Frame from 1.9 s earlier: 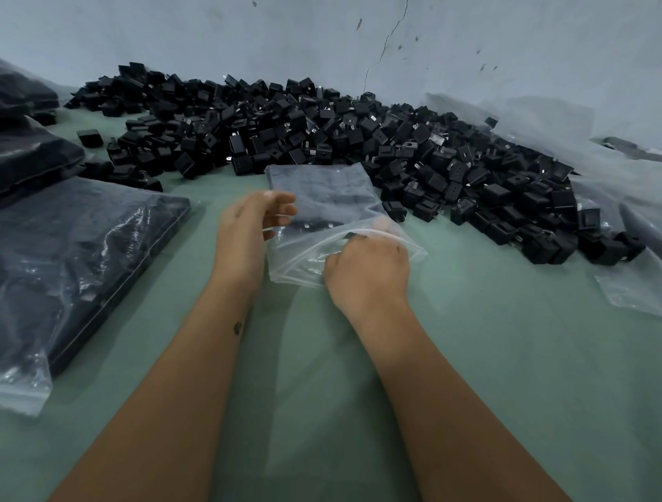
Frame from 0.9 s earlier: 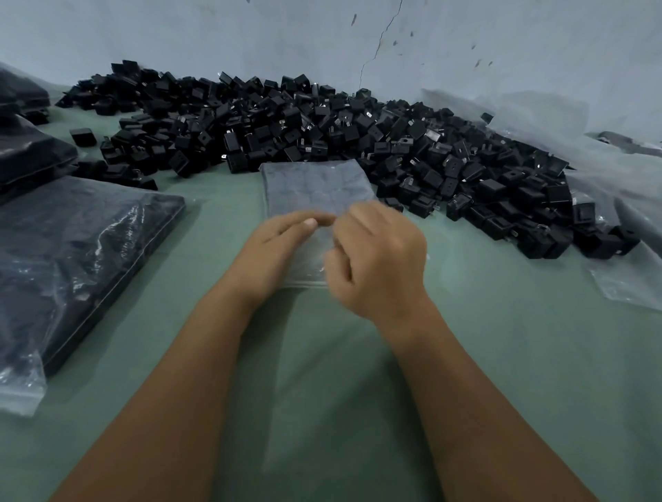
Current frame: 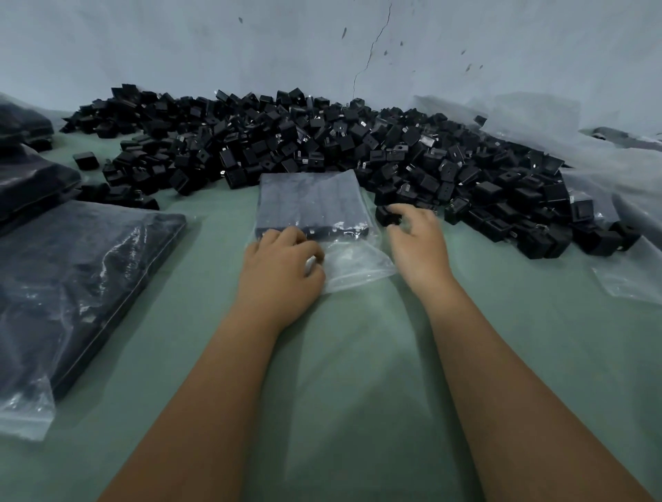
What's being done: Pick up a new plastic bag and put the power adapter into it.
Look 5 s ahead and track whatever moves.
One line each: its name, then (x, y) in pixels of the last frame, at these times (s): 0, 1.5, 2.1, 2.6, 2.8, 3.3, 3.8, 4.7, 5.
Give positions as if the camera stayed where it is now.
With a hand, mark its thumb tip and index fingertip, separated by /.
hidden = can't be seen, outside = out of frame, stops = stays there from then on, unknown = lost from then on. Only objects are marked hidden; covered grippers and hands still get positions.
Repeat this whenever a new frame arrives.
black power adapter: (387, 215) (316, 272) (280, 277) (267, 257) (267, 258) hidden hidden hidden hidden
black power adapter: hidden hidden hidden hidden hidden hidden (428, 232) (422, 227) (338, 237)
left hand: (317, 260)/(322, 252) (318, 235)/(323, 229) (233, 244)/(247, 240) (253, 226)/(249, 235) (260, 231)/(247, 233) (255, 230)/(250, 221) (265, 230)/(264, 219) (321, 266)/(314, 236) (300, 265)/(302, 226)
right hand: (398, 222)/(390, 199) (309, 270)/(322, 249) (288, 285)/(276, 277) (273, 273)/(261, 253) (273, 275)/(270, 279) (489, 225)/(524, 201) (428, 242)/(436, 203) (419, 237)/(428, 216) (326, 248)/(340, 229)

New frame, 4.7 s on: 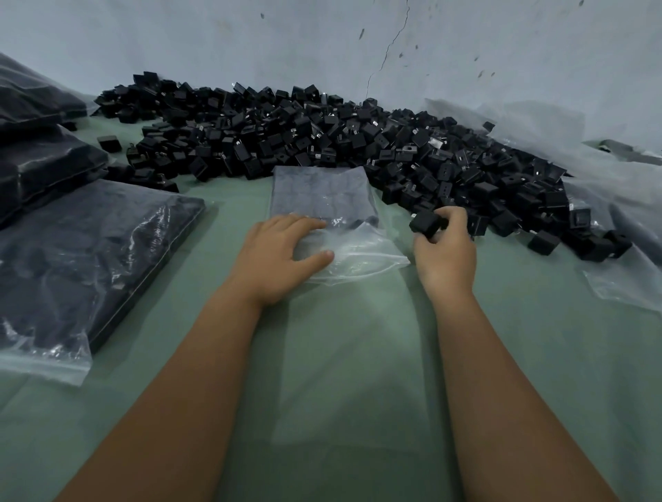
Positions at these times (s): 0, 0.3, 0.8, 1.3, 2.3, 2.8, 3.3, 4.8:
black power adapter: (426, 224) (349, 226) (317, 256) (313, 250) (299, 245) (298, 246) hidden hidden
left hand: (331, 252)/(325, 226) (311, 252)/(314, 216) (306, 216)/(312, 213) (258, 213)/(272, 207) (270, 237)/(282, 219) (270, 236)/(281, 220) (304, 231)/(317, 223) (344, 266)/(329, 221)
right hand: (423, 234)/(433, 214) (338, 236)/(351, 220) (308, 257)/(326, 240) (323, 256)/(315, 250) (300, 264)/(310, 270) (297, 265)/(305, 267) (299, 265)/(311, 274) (380, 230)/(392, 210)

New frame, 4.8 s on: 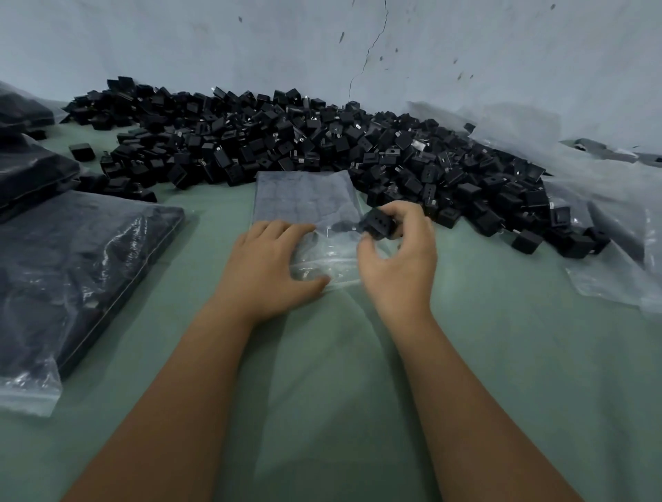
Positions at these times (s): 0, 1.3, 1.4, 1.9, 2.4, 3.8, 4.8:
black power adapter: (376, 223) (312, 241) (311, 241) (309, 237) hidden hidden hidden
black power adapter: hidden (406, 227) (406, 227) (406, 227) (406, 227) (341, 240) (329, 256)
left hand: (330, 273)/(313, 228) (287, 221)/(294, 240) (286, 221)/(290, 245) (288, 223)/(290, 245) (301, 250)/(310, 226) (313, 230)/(305, 256) (301, 225)/(307, 229)
right hand: (365, 236)/(376, 214) (308, 272)/(313, 266) (309, 275)/(313, 265) (302, 278)/(298, 251) (305, 273)/(311, 260) (337, 260)/(324, 240) (337, 271)/(326, 263)

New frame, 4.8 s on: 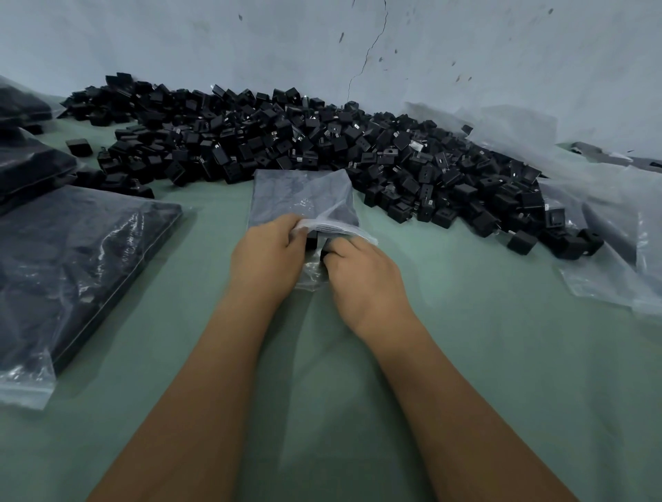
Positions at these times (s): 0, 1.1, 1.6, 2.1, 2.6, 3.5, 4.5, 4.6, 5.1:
clear zip bag being filled with adapters: (306, 217) (308, 227) (306, 224) (304, 226) (305, 226) (306, 227) (313, 228) stops
black power adapter: (399, 212) (399, 212) (401, 216) (378, 244) (346, 270) (358, 251) hidden hidden hidden
black power adapter: (444, 217) (444, 217) (444, 217) (444, 217) (444, 217) (444, 217) (444, 211) (444, 211) (427, 229)
left hand: (299, 223)/(304, 227) (334, 262)/(343, 240) (344, 256)/(351, 230) (335, 262)/(343, 233) (324, 253)/(340, 233) (323, 265)/(343, 230) (342, 258)/(370, 233) (347, 263)/(375, 238) (347, 265)/(373, 243)
right hand: (333, 269)/(323, 261) (409, 222)/(409, 197) (390, 218)/(408, 209) (356, 248)/(372, 236) (341, 279)/(359, 270) (364, 255)/(384, 248) (414, 204)/(413, 195) (444, 217)/(456, 189) (417, 231)/(433, 218)

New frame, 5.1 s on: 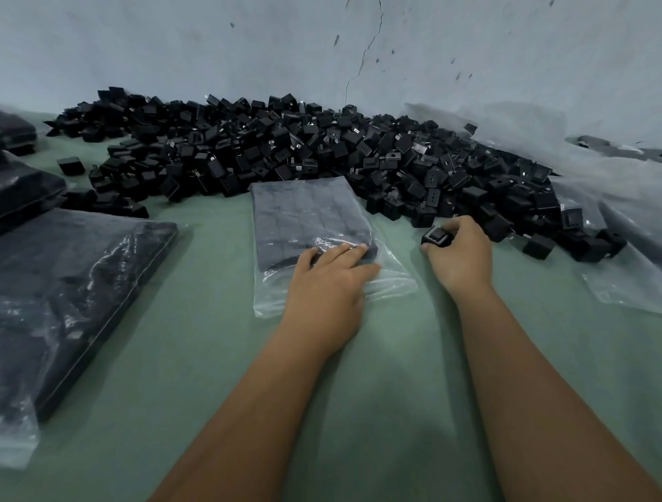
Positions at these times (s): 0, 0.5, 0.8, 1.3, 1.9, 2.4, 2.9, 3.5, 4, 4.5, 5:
black power adapter: (438, 238) (354, 272) (310, 291) (308, 299) (300, 291) (280, 300) (271, 296) (273, 299) hidden hidden hidden
left hand: (355, 281)/(381, 255) (316, 281)/(322, 264) (294, 255)/(297, 252) (218, 244)/(236, 242) (251, 259)/(257, 255) (228, 266)/(246, 250) (234, 273)/(255, 258) (233, 272)/(252, 258) (235, 267)/(246, 264) (258, 270)/(281, 233) (253, 280)/(303, 241)
right hand: (426, 239)/(443, 224) (334, 279)/(349, 252) (301, 297)/(314, 273) (291, 298)/(324, 291) (282, 283)/(315, 296) (289, 297)/(295, 287) (282, 295)/(285, 277) (303, 293)/(287, 292) (274, 316)/(257, 287) (275, 309)/(276, 304) (410, 234)/(401, 220)

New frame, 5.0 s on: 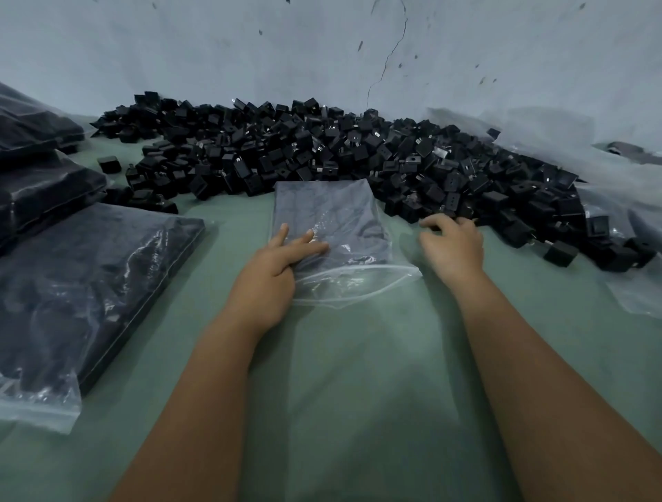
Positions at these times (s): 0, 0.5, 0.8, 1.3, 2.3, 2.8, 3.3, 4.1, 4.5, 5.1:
black power adapter: (438, 226) (453, 226) (397, 238) (325, 282) (311, 275) (311, 280) (311, 280) (315, 277) (308, 277) (304, 270)
left hand: (274, 275)/(323, 240) (309, 258)/(318, 222) (318, 286)/(325, 231) (296, 252)/(310, 233) (286, 266)/(308, 237) (291, 279)/(323, 247) (283, 283)/(318, 247) (288, 280)/(317, 248) (288, 280)/(317, 249) (286, 282)/(302, 225)
right hand: (428, 236)/(419, 223) (436, 222)/(454, 227) (379, 243)/(399, 224) (314, 274)/(325, 272) (324, 291)/(315, 293) (316, 288)/(322, 304) (318, 287)/(326, 306) (312, 288)/(310, 282) (316, 290)/(318, 275) (296, 274)/(302, 258)

